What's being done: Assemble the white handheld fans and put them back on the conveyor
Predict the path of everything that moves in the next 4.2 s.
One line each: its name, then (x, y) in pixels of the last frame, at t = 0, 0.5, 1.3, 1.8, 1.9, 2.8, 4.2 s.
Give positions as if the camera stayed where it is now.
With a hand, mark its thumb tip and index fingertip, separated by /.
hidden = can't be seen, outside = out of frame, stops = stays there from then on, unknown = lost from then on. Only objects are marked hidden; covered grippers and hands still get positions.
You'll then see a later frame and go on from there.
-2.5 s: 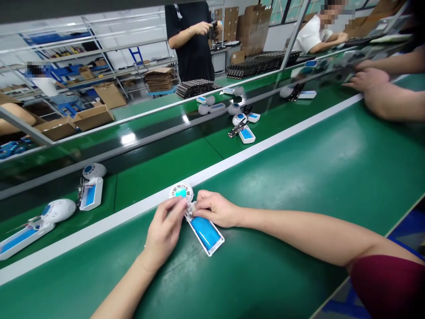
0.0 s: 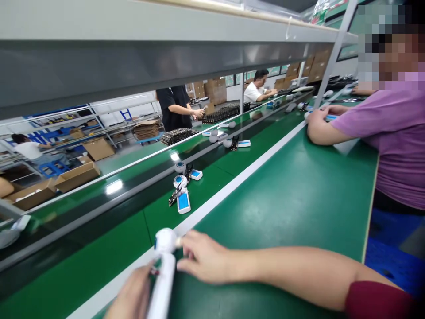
white handheld fan with blue battery: (163, 270) (52, 276) stops
white handheld fan with blue battery: (189, 172) (180, 175) (190, 281) (186, 285) (187, 281) (174, 296) (136, 250)
right hand: (183, 256)/(185, 250) (185, 180)/(187, 176) (210, 277)/(204, 270) (193, 278)/(194, 282) (192, 278)/(190, 278) (183, 280)/(190, 285) (184, 216)/(185, 203)

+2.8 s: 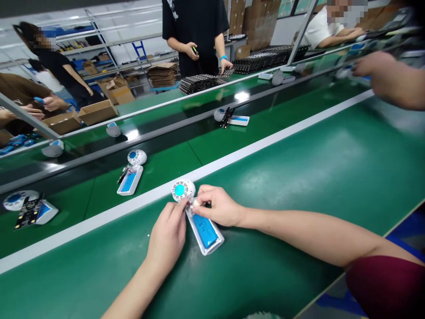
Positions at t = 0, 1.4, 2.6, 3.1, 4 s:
white handheld fan with blue battery: (197, 217) (157, 179) (47, 195) stops
white handheld fan with blue battery: (232, 118) (232, 118) (185, 237) (195, 235) (194, 221)
left hand: (184, 215)/(189, 197) (139, 186)/(151, 173) (200, 222)/(198, 222) (195, 222)/(200, 218) (183, 212)/(188, 204)
right hand: (194, 210)/(200, 214) (199, 165)/(201, 153) (220, 245)/(209, 215) (204, 219)/(204, 220) (191, 208)/(198, 218)

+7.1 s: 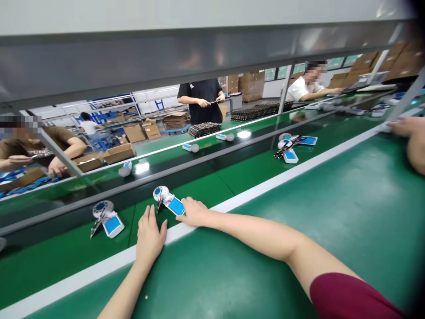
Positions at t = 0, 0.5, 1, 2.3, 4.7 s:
white handheld fan with blue battery: (170, 201) (176, 206) (200, 267) (199, 271) (84, 225)
white handheld fan with blue battery: (300, 140) (300, 140) (300, 140) (300, 140) (239, 183)
left hand: (165, 219)/(153, 205) (167, 202)/(169, 201) (179, 267)/(190, 261) (177, 265)/(183, 266) unknown
right hand: (176, 218)/(182, 206) (178, 218)/(181, 217) (217, 290)/(208, 267) (186, 261)/(192, 274) (258, 184)/(257, 192)

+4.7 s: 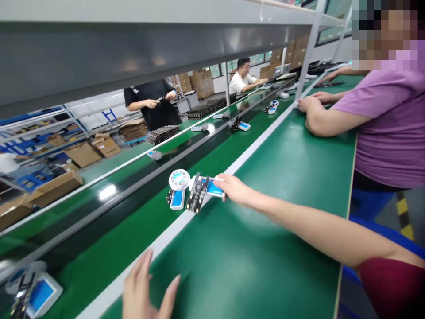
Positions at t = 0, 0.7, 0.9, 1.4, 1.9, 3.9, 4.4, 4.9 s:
white handheld fan with blue battery: (198, 184) outside outside outside outside (88, 253) stops
white handheld fan with blue battery: (240, 125) (240, 125) (240, 125) (240, 125) (240, 125) (240, 125) (199, 155) (212, 242)
right hand: (214, 181)/(216, 188) (182, 300)/(175, 299) (183, 293)/(176, 295) (176, 296)/(183, 305) (163, 298)/(169, 311) (198, 196)/(198, 181) (200, 156)/(207, 161) (235, 238)/(227, 222)

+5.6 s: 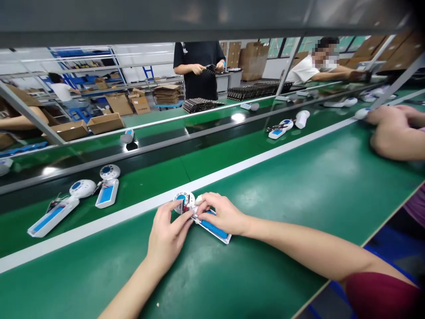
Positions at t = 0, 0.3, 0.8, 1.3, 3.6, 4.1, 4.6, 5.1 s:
white handheld fan with blue battery: (203, 219) (207, 208) (197, 208) (200, 207) hidden (128, 183) stops
white handheld fan with blue battery: (302, 119) (302, 119) (302, 119) (302, 119) (259, 132) (238, 137) (189, 217) (196, 223)
left hand: (188, 220)/(194, 210) (187, 222)/(194, 217) (181, 216)/(183, 206) (178, 220)/(183, 203) unknown
right hand: (200, 215)/(198, 214) (199, 218)/(197, 213) (187, 218)/(188, 223) (185, 213)/(186, 219) (247, 139)/(256, 136) (244, 138)/(239, 140) (199, 230)/(195, 211) (201, 229)/(197, 207)

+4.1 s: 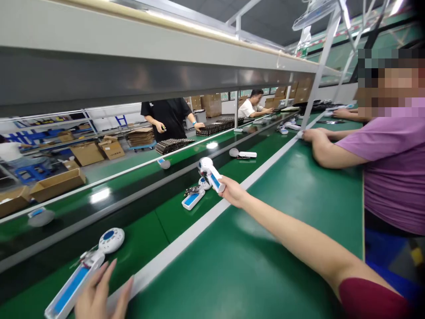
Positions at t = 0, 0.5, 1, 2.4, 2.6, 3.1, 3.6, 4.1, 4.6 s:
white handheld fan with blue battery: (212, 175) outside outside outside outside outside outside outside outside
right hand: (217, 179)/(213, 180) outside/(175, 303) outside/(179, 290) outside outside outside outside outside outside

